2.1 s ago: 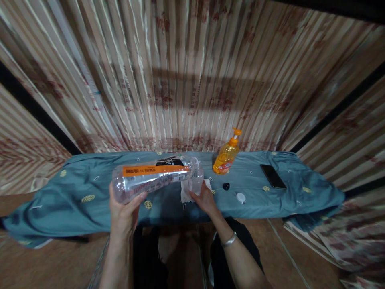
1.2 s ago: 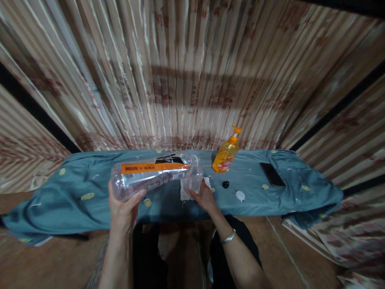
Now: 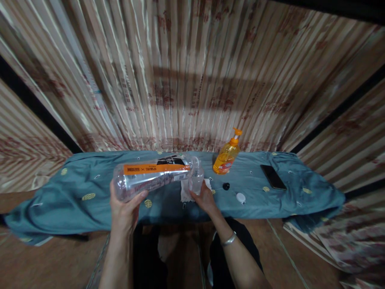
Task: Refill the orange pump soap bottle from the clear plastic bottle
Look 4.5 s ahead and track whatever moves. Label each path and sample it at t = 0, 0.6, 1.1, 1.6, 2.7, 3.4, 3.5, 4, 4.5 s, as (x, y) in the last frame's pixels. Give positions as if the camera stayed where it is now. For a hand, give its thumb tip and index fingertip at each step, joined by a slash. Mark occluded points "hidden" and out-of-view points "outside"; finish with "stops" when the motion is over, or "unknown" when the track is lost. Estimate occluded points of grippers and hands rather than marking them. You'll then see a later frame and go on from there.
right hand: (191, 190)/(195, 178) (191, 190)/(195, 178) (190, 190)/(194, 178) (191, 191)/(195, 178) (191, 190)/(195, 178) (190, 189)/(194, 178) (190, 189)/(195, 178) (191, 189)/(196, 178) (192, 189)/(201, 173)

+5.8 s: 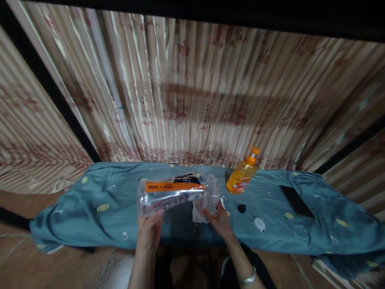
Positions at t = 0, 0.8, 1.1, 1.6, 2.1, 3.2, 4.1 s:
left hand: (163, 206)/(152, 191) (163, 205)/(155, 193) (164, 205)/(157, 193) (167, 204)/(158, 192) (166, 204)/(159, 197) (167, 206)/(163, 193) (170, 204)/(163, 196)

